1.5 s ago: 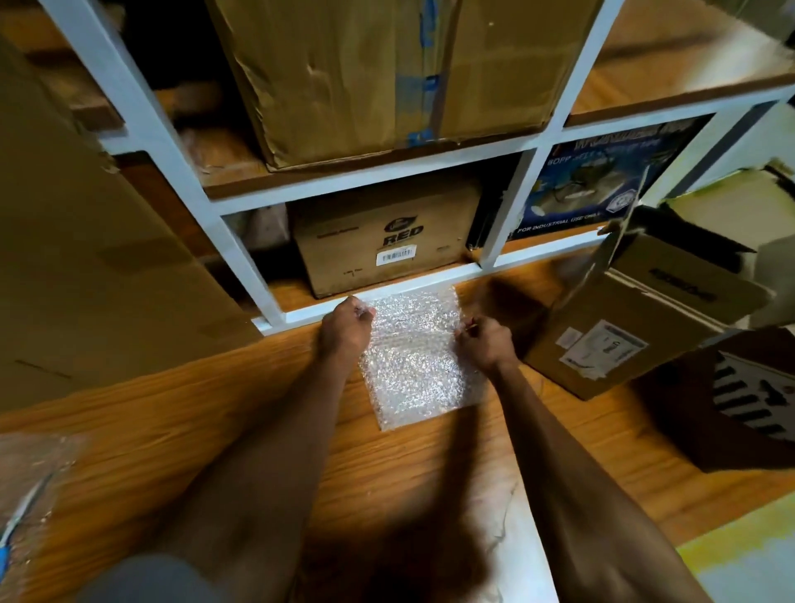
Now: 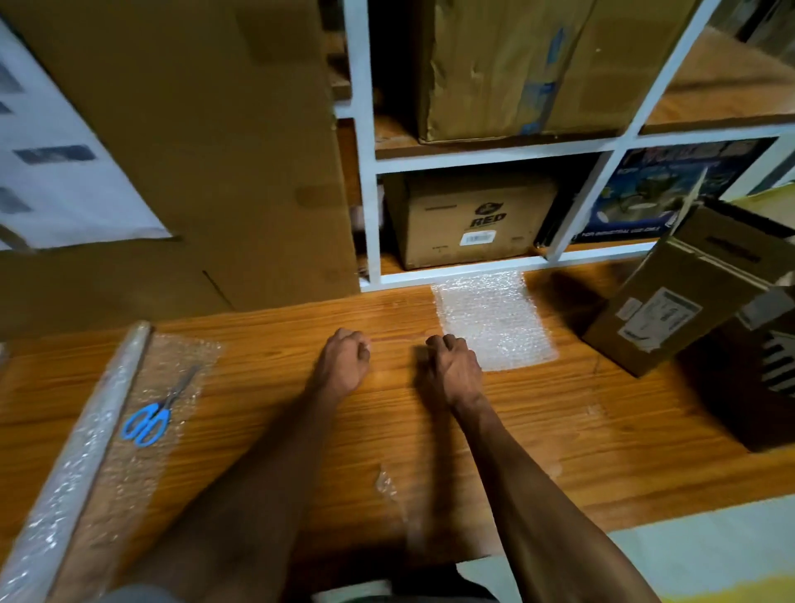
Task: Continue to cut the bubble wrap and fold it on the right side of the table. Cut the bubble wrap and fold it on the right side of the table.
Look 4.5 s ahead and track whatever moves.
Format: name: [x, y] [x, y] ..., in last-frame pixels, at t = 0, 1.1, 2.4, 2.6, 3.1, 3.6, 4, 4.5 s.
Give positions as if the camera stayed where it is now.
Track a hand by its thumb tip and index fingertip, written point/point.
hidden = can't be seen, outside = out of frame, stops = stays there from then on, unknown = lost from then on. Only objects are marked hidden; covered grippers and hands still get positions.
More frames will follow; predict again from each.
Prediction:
thin roll of bubble wrap: [84, 460] [92, 468] [106, 473] [114, 470] [138, 459] [177, 447] [173, 450] [165, 456]
left hand: [361, 352]/[368, 354] [72, 525]/[61, 470] [93, 503]/[64, 463] [111, 495]/[86, 450] [133, 476]/[126, 414] [145, 462]/[159, 400] [133, 471]/[133, 418] [135, 488]/[133, 428]
right hand: [432, 366]/[432, 348] [133, 503]/[160, 470] [161, 503]/[188, 452] [161, 501]/[188, 449] [168, 484]/[204, 430] [221, 474]/[260, 424] [231, 473]/[265, 423] [196, 486]/[239, 443]

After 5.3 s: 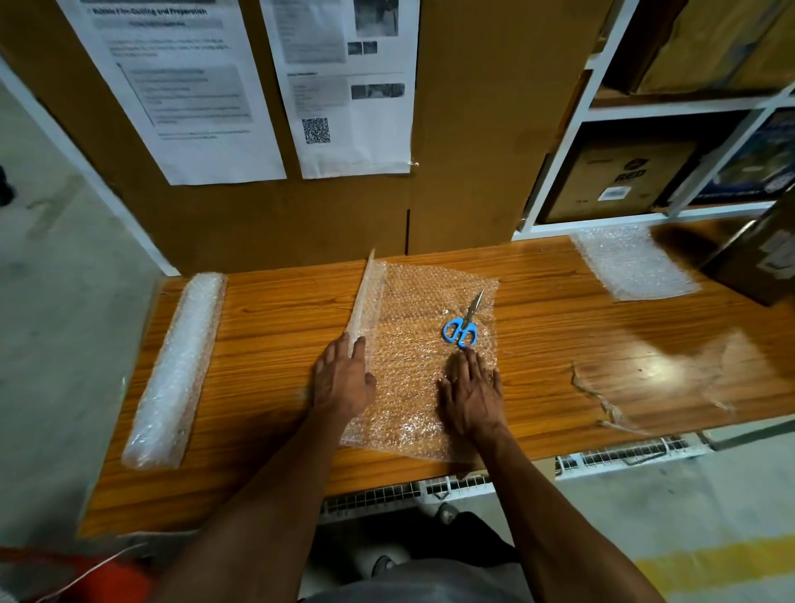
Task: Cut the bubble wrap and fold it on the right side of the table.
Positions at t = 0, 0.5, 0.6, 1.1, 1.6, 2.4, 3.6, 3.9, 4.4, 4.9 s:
blue-handled scissors: [465, 324] [465, 324] [465, 324] [467, 316] [453, 334] [396, 440] [386, 521] [397, 513] [396, 509] [396, 503]
left hand: [374, 372]/[359, 332] [410, 339]/[410, 329] [429, 339]/[428, 328] [468, 337]/[446, 318] [452, 351]/[450, 341] [406, 454]/[400, 436] [398, 510]/[401, 514] [403, 501]/[408, 511] [408, 504]/[405, 505] [407, 510]/[400, 497]
right hand: [444, 376]/[463, 350] [462, 350]/[479, 330] [466, 353]/[481, 328] [476, 345]/[481, 325] [457, 317]/[458, 328] [422, 444]/[422, 418] [441, 467]/[429, 446] [446, 472]/[421, 436] stops

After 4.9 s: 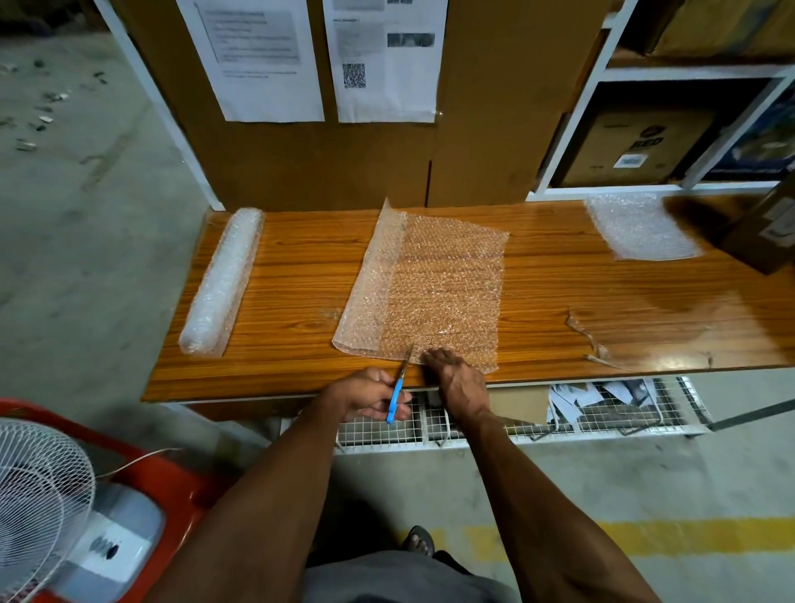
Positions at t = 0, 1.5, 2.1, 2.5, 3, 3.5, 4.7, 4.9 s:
blue-handled scissors: [399, 388] [417, 357] [424, 358] [423, 353] [428, 345] [431, 338] [423, 335] [426, 333]
left hand: [407, 398]/[402, 392] [425, 364]/[424, 368] [432, 364]/[432, 368] [436, 355]/[430, 364] [432, 357]/[432, 357] [433, 346]/[437, 351] [424, 347]/[425, 348] [431, 343]/[431, 347]
right hand: [442, 374]/[424, 350] [443, 364]/[431, 354] [446, 360]/[443, 345] [441, 357]/[451, 329] [442, 358]/[450, 329] [441, 358]/[450, 328] [433, 365]/[454, 319] [434, 366]/[455, 319]

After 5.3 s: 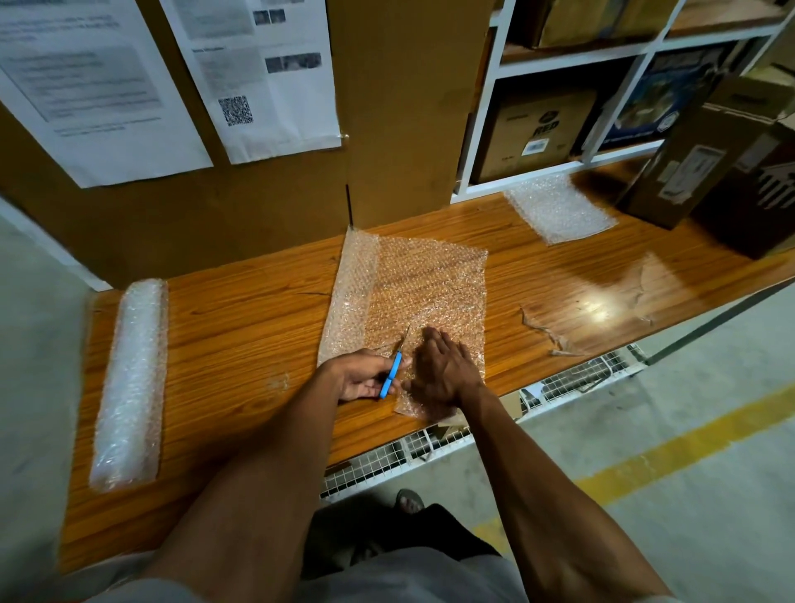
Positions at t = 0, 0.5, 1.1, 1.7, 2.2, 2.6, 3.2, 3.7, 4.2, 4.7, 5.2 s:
blue-handled scissors: [394, 368] [399, 356] [404, 348] [411, 339] [408, 329] [411, 321] [412, 318] [413, 316] [413, 306] [420, 293] [420, 288]
left hand: [410, 365]/[405, 372] [407, 362]/[408, 365] [409, 352]/[411, 356] [419, 346]/[413, 345] [418, 337]/[414, 340] [425, 319]/[420, 328] [422, 322]/[418, 326] [420, 318]/[423, 320] [423, 310]/[419, 314] [431, 290]/[428, 301] [429, 294]/[429, 297]
right hand: [404, 383]/[425, 334] [412, 386]/[421, 322] [414, 392]/[423, 324] [417, 393]/[428, 317] [426, 391]/[427, 316] [437, 384]/[427, 317] [433, 375]/[428, 317] [423, 330]/[429, 290] [422, 336]/[429, 290] [423, 334]/[430, 287] [422, 329]/[431, 279]

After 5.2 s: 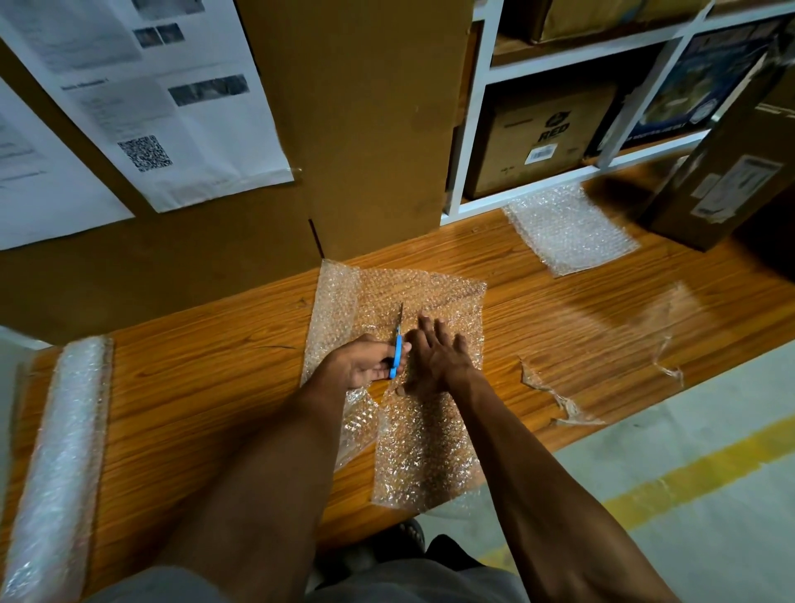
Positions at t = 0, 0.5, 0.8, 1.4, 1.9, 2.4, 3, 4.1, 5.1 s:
blue-handled scissors: [397, 344] [400, 332] [400, 325] [406, 313] [412, 299] [407, 294] [361, 332] stops
left hand: [408, 352]/[408, 355] [410, 331]/[410, 339] [412, 329]/[409, 335] [417, 320]/[416, 323] [423, 296]/[422, 305] [416, 300]/[418, 300] [341, 338]/[347, 332] [420, 355]/[419, 344] [382, 320]/[386, 300]
right hand: [401, 393]/[414, 327] [401, 369]/[419, 309] [401, 369]/[418, 310] [402, 371]/[421, 310] [401, 372]/[421, 309] [402, 370]/[421, 308] [420, 356]/[442, 325] [472, 368]/[485, 351] [496, 331]/[504, 310]

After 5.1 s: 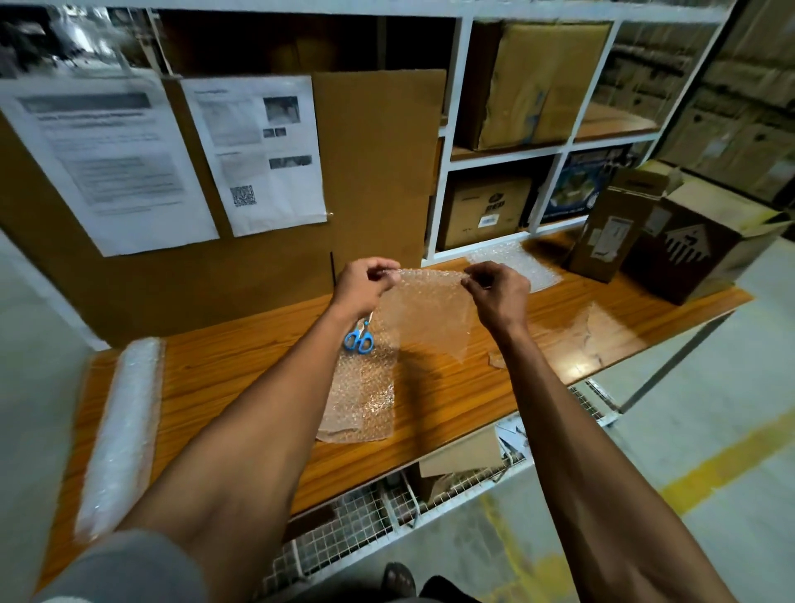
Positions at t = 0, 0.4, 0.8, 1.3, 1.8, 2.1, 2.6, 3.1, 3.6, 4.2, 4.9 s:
clear bubble wrap piece: [430, 311] [443, 318] [479, 311] [521, 280] [533, 278] [531, 277] [522, 265] [514, 269] stops
left hand: [398, 278]/[399, 268] [407, 269]/[411, 270] [449, 273]/[445, 264] [505, 242]/[480, 240] [505, 246]/[482, 244] [515, 263]/[490, 248] [504, 255]/[489, 244] [494, 252]/[482, 251] [487, 259]/[476, 252] [484, 263]/[474, 253] [485, 279]/[483, 274]
right hand: [464, 278]/[468, 268] [478, 272]/[486, 270] [515, 260]/[513, 256] [553, 275]/[547, 277] [557, 268]/[558, 264] [555, 261]/[555, 253] [543, 254]/[541, 245] [531, 252]/[530, 251] [526, 253]/[518, 243] [514, 262]/[508, 249] [514, 274]/[510, 273]

